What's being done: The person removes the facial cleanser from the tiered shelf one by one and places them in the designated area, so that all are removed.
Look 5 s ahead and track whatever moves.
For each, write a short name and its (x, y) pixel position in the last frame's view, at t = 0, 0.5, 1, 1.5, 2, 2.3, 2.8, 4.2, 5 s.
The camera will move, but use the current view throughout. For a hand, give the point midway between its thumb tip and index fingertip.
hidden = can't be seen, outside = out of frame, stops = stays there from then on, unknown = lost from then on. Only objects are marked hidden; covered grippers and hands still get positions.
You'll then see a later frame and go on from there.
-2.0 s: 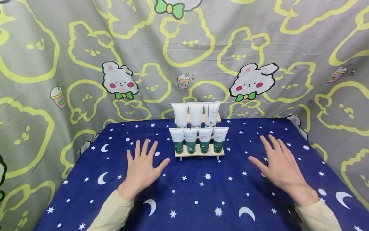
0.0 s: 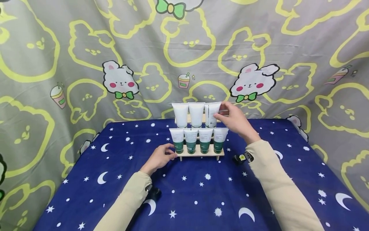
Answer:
large white cleanser tube with green cap: (212, 116) (213, 116) (220, 114) (232, 117) (238, 120) (239, 125) (237, 133) (233, 143) (231, 147)
right hand: (216, 111) (218, 111) (226, 110) (240, 109) (249, 112) (250, 114) (246, 121) (236, 132) (234, 140)

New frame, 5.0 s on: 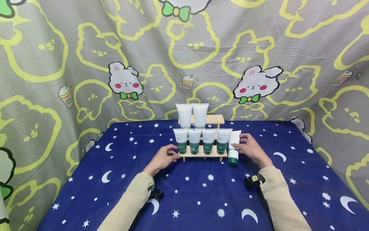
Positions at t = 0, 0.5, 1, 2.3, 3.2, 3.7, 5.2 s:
right hand: (237, 141) (236, 144) (236, 150) (238, 138) (228, 125) (227, 128) (209, 104)

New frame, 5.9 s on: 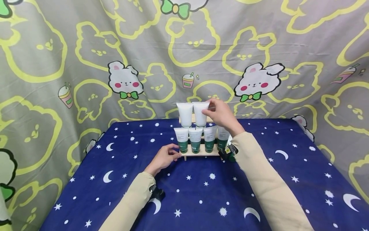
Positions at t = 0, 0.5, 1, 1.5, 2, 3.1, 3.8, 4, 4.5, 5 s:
large white cleanser tube with green cap: (201, 116) (204, 115) (219, 114) (235, 115) (248, 122) (249, 137) (246, 142) (246, 142) (243, 146) (241, 149)
right hand: (204, 107) (208, 107) (224, 105) (243, 105) (257, 110) (260, 123) (255, 129) (253, 129) (248, 134) (246, 138)

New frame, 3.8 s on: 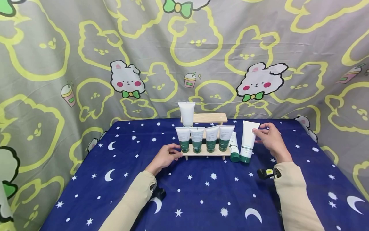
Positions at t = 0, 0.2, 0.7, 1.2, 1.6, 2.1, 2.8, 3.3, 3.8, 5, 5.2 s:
large white cleanser tube with green cap: (248, 142) (249, 142) (245, 146) (243, 149) (242, 149) (242, 149) (244, 145) stops
right hand: (257, 129) (255, 130) (250, 135) (248, 139) (247, 141) (247, 140) (250, 120) (244, 112) (227, 108) (194, 109) (192, 109)

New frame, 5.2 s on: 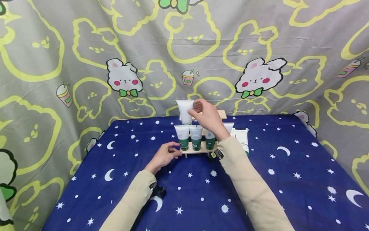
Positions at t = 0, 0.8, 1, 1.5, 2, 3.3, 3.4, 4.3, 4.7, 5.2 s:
large white cleanser tube with green cap: (186, 113) (187, 113) (191, 113) (204, 113) (219, 110) (255, 118) (257, 119) (258, 139) (255, 146) (254, 148)
right hand: (191, 107) (190, 108) (195, 107) (209, 105) (226, 102) (267, 108) (268, 109) (265, 125) (263, 132) (260, 137)

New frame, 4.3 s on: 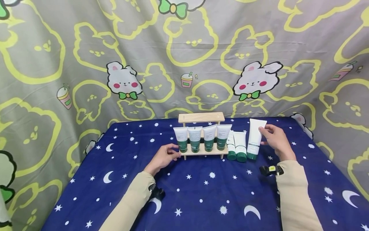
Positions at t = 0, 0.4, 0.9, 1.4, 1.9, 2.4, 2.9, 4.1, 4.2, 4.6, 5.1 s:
large white cleanser tube with green cap: (255, 139) (252, 146) (251, 148) (249, 148) (249, 148) (250, 154) stops
small white and green cleanser tube: (223, 137) (223, 137) (223, 137) (223, 137) (223, 137) (223, 137) (223, 137) (222, 138) (222, 138) (224, 137) (237, 132)
right hand: (263, 127) (261, 134) (257, 139) (255, 140) (255, 138) (259, 125) (248, 122) (227, 134) (227, 134) (229, 133) (244, 127)

